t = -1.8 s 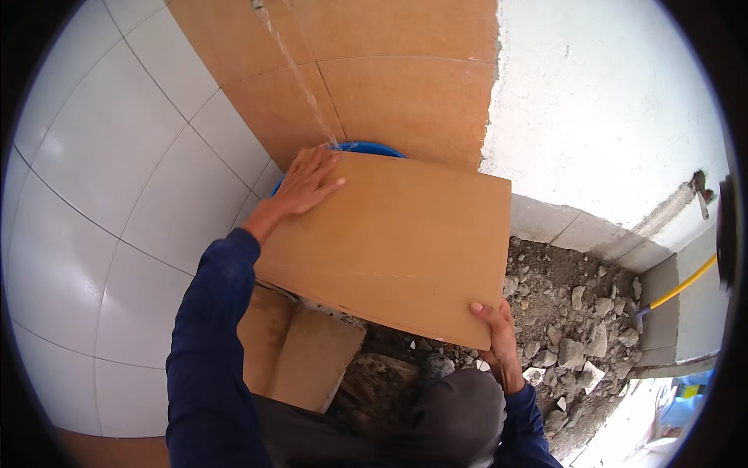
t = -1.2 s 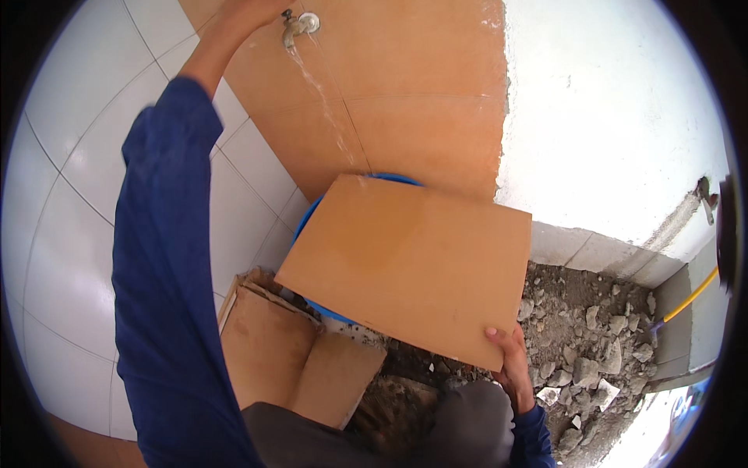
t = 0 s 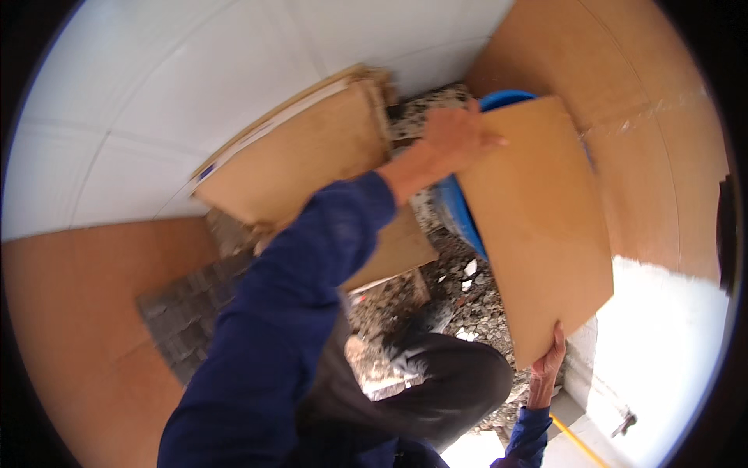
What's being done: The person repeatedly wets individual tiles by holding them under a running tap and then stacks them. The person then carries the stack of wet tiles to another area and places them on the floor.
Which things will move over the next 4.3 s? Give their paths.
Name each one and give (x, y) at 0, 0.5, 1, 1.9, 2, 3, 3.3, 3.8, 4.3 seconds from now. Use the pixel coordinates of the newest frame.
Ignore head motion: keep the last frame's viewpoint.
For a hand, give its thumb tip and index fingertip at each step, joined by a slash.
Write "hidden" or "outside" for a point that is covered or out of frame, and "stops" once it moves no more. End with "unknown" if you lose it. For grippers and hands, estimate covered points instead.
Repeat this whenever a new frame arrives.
dark patterned tile with tan back: (540, 222) (566, 302) (213, 363) (221, 328) (223, 325) (233, 314) stops
dark patterned tile with tan back: (298, 158) (298, 158) (298, 158) (298, 158) (298, 158) (298, 158) (304, 148) (299, 194) (378, 321)
left hand: (508, 139)/(467, 118) (407, 267)/(372, 250) (245, 401)/(208, 369) (204, 346)/(198, 337) (205, 344)/(200, 336) (264, 170)/(250, 142) (271, 175)/(254, 147) (280, 207)/(269, 204) (177, 296)/(167, 272)
right hand: (564, 328)/(555, 313) (622, 440)/(622, 405) (263, 452)/(255, 405) outside/(418, 436) outside/(423, 438) (378, 436)/(374, 417) (378, 438)/(373, 419) (367, 446)/(367, 422) (526, 456)/(604, 311)

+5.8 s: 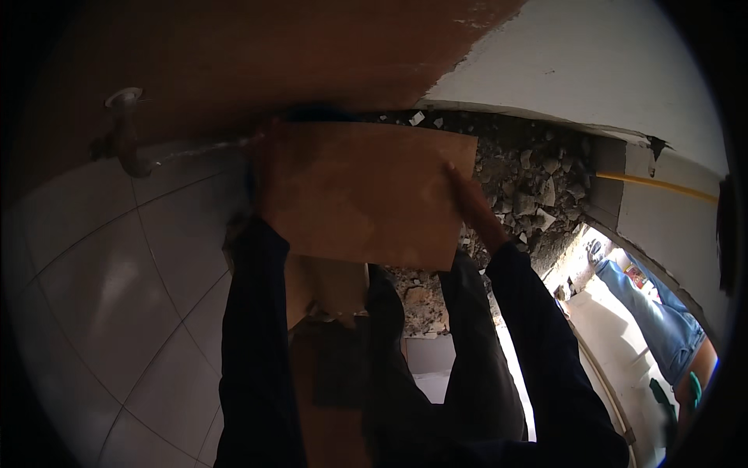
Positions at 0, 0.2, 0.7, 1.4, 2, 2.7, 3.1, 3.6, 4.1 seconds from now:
dark patterned tile with tan back: (368, 193) (352, 189) (369, 180) (367, 172) (313, 173) (261, 206) (256, 232) (270, 215) (320, 162)
left hand: (278, 133)/(278, 124) (249, 146)/(243, 143) (261, 123)/(259, 126) (257, 166)/(252, 172) (191, 207)/(202, 203) (181, 296)/(186, 277) (195, 336)/(199, 316) (200, 314)/(203, 294) (186, 212)/(194, 196)
right hand: (447, 166)/(441, 182) (433, 151)/(432, 166) (455, 142)/(449, 152) (449, 126)/(445, 135) (382, 117)/(384, 125) (258, 156)/(278, 146) (227, 177)/(259, 163) (235, 159)/(264, 140) (420, 115)/(411, 110)

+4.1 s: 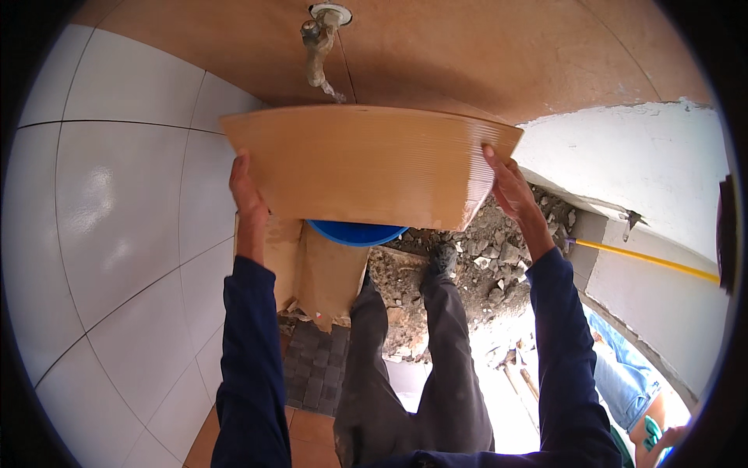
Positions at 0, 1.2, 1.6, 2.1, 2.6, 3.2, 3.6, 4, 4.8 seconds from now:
dark patterned tile with tan back: (368, 164) (419, 179) (417, 183) (412, 177) (412, 196) (445, 215) (426, 254) (426, 289) (410, 256)
left hand: (239, 153)/(248, 144) (344, 95)/(348, 96) (380, 92)/(369, 98) (399, 85)/(365, 58) (329, 104)/(324, 110) (484, 121)/(462, 100) (560, 245)/(553, 195) (577, 280)/(536, 251) (541, 284)/(524, 247)
right hand: (486, 151)/(471, 146) (578, 266)/(533, 245) (474, 250)/(475, 246) (454, 230)/(456, 233) (455, 248)/(452, 248) (428, 295)/(427, 280) (381, 319)/(377, 309) (364, 334)/(357, 323) (438, 351)/(434, 337)

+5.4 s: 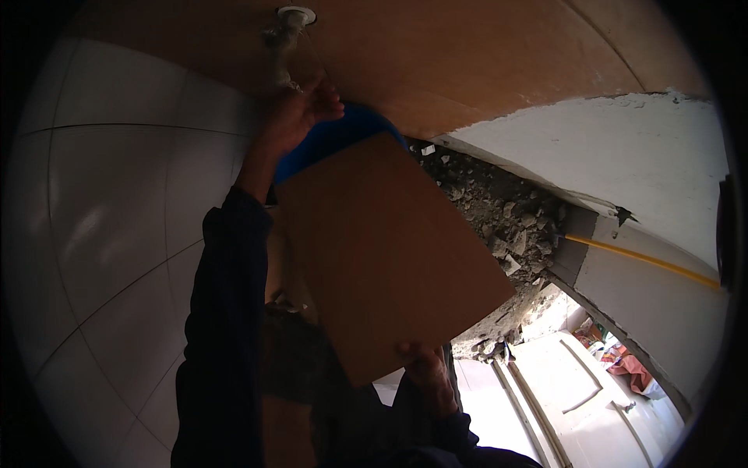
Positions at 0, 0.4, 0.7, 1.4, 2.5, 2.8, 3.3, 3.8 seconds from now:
dark patterned tile with tan back: (386, 257) (371, 254) (324, 289) (289, 328) (304, 410) (275, 421) (283, 379) (291, 372)
left hand: (315, 76)/(334, 87) (252, 194)/(247, 188) (262, 148)/(285, 149) (289, 130)/(278, 123) (389, 435)/(363, 429) (340, 425)/(331, 424) (331, 379)/(329, 380) (329, 388)/(331, 393)
right hand: (411, 348)/(407, 330) (408, 356)/(404, 332) (378, 360)/(380, 329) (388, 368)/(390, 334) (356, 443)/(358, 422) (316, 447)/(319, 418) (382, 316)/(390, 304) (388, 329)/(395, 317)

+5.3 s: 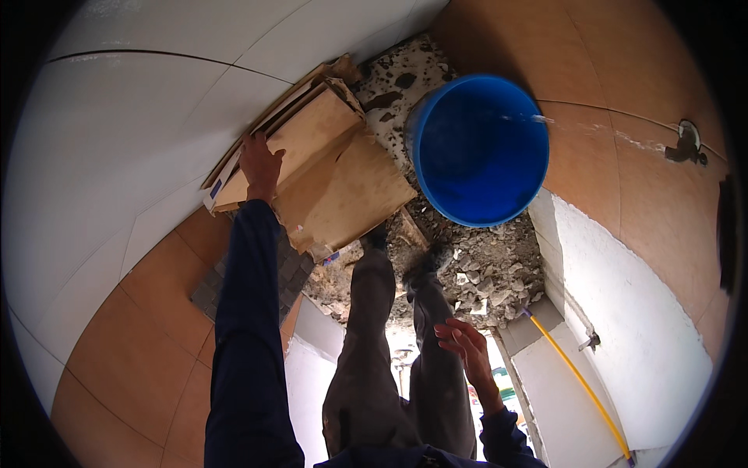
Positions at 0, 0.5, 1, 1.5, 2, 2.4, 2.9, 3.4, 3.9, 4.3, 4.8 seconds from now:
dark patterned tile with tan back: (292, 146) (299, 180) (285, 206) (490, 221) (489, 190) (481, 167) (476, 158) (472, 160) (486, 165) (491, 163) (476, 142)
left hand: (280, 151)/(264, 137) (296, 179)/(289, 181) (224, 290)/(210, 278) (428, 244)/(412, 217) (427, 175)/(421, 174) (428, 168)/(417, 186) (562, 113)/(554, 119) (511, 110)/(515, 83) (457, 123)/(449, 79) (452, 73)/(435, 66) (398, 38)/(380, 28)
right hand: (458, 330)/(449, 322) (457, 336)/(447, 326) (421, 335)/(408, 322) (529, 298)/(494, 278) (524, 259)/(493, 256) (518, 238)/(487, 238) (517, 236)/(492, 228) (507, 235)/(497, 244) (545, 79)/(536, 74) (529, 206)/(540, 213) (520, 203)/(510, 200)

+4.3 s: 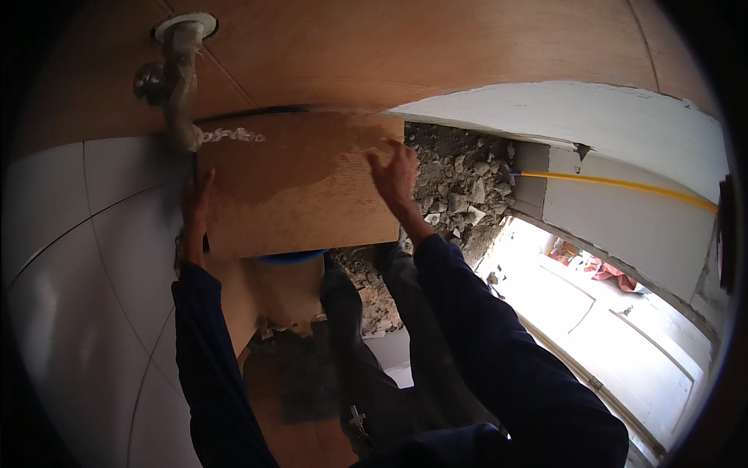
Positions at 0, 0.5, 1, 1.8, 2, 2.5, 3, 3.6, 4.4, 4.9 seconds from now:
dark patterned tile with tan back: (302, 181) (267, 199) (233, 237) (243, 243) (282, 205) (335, 159) (346, 144) (277, 157) (317, 339) (387, 393)
left hand: (214, 173)/(209, 175) (166, 226)/(161, 220) (141, 288)/(139, 283) (140, 280)/(147, 280) (168, 220)/(171, 219) (205, 147)/(202, 145) (198, 141)/(190, 126) (125, 201)/(120, 184) outside (506, 406)/(518, 410)
right hand: (370, 155)/(390, 140) (357, 167)/(356, 167) (316, 178)/(315, 178) (361, 172)/(350, 174) (409, 168)/(398, 166) (460, 161)/(449, 150) (471, 147)/(462, 133) (404, 133)/(395, 120) (411, 237)/(401, 218) (519, 444)/(504, 370)

